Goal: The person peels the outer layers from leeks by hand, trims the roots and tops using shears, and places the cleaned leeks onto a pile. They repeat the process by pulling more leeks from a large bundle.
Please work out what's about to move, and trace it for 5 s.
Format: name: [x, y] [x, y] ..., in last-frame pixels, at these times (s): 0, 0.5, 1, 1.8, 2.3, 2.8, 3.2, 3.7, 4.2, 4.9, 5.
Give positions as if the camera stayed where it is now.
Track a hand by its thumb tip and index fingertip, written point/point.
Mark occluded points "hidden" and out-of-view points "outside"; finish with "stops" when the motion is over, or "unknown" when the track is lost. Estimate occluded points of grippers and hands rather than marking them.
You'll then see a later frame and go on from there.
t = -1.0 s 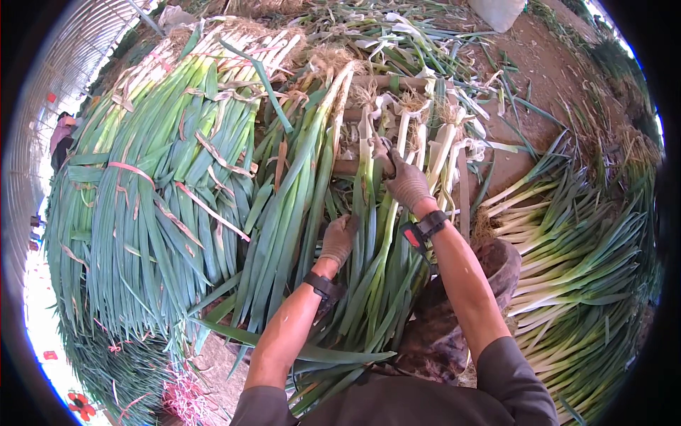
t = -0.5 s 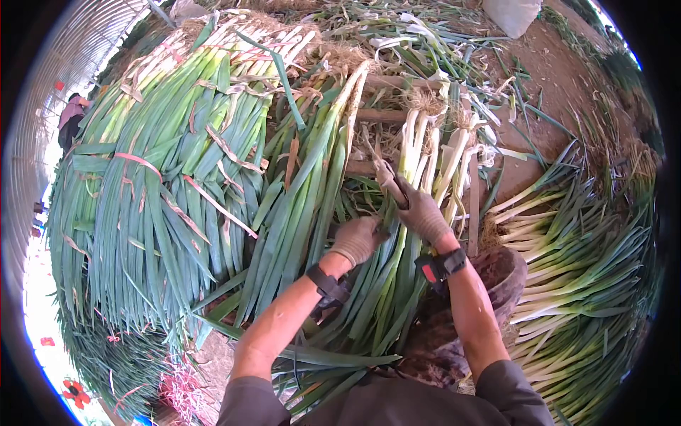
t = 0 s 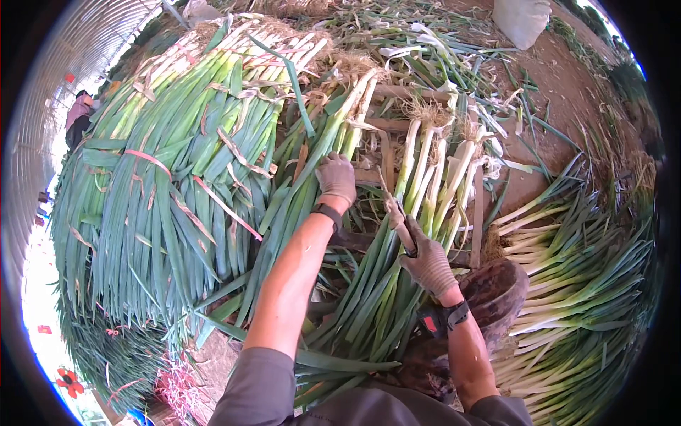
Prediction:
knife with wrapped handle: [396, 216] [403, 245] [388, 237] [386, 243] [386, 208] [393, 164] [391, 139] [402, 151] [416, 180] [403, 212] [401, 223]
leek with pale green stalk: [347, 153] [363, 189] [363, 198] [361, 199] [363, 195] [368, 192] [369, 184] [373, 189] [406, 201] [380, 211] [380, 211]
leek with long broad leaves: [316, 157] [316, 157] [316, 157] [316, 157] [316, 157] [316, 157] [316, 157] [316, 157] [316, 157] [356, 184] [370, 203]
dry strip of leek skin: hidden hidden hidden hidden hidden [385, 84] [362, 59] [360, 93] hidden hidden hidden
left hand: [342, 166]/[338, 164] [361, 204]/[347, 185] [359, 203]/[349, 197] [351, 199]/[346, 200] [348, 198]/[344, 200] [348, 199]/[344, 201] [349, 200]/[346, 202] [355, 207]/[355, 199] [384, 225]/[386, 223] [351, 184]/[352, 190] [357, 210]/[361, 213]
right hand: [402, 257]/[409, 216] [410, 291]/[420, 245] [398, 279]/[407, 237] [392, 286]/[404, 242] [396, 245]/[403, 207] [401, 191]/[407, 162] [398, 159]/[404, 137] [413, 180]/[414, 156] [425, 215]/[431, 176] [410, 256]/[419, 210] [409, 268]/[419, 221]

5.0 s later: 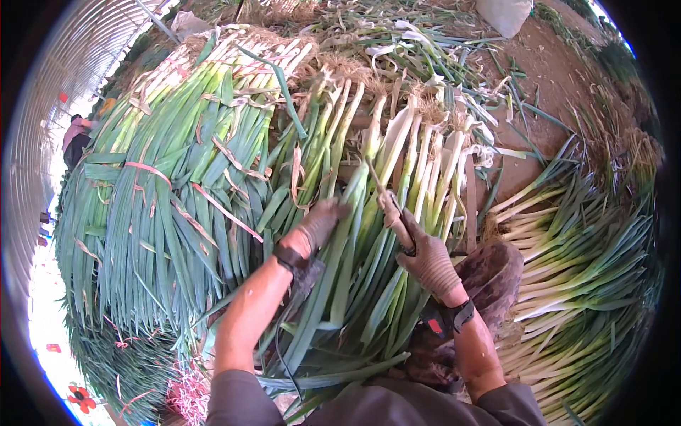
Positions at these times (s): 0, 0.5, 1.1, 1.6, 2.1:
knife with wrapped handle: [392, 213] [390, 258] [385, 242] [379, 229] [381, 188]
leek with long broad leaves: [354, 192] [357, 211] stops
left hand: [349, 204]/[354, 207] [355, 229]/[354, 226] [352, 229]/[352, 228] [352, 229]/[349, 227] [353, 231]/[346, 225]
right hand: [403, 256]/[409, 210] [406, 297]/[409, 253] [398, 281]/[401, 239] [392, 265]/[396, 225] [391, 216]/[394, 182]

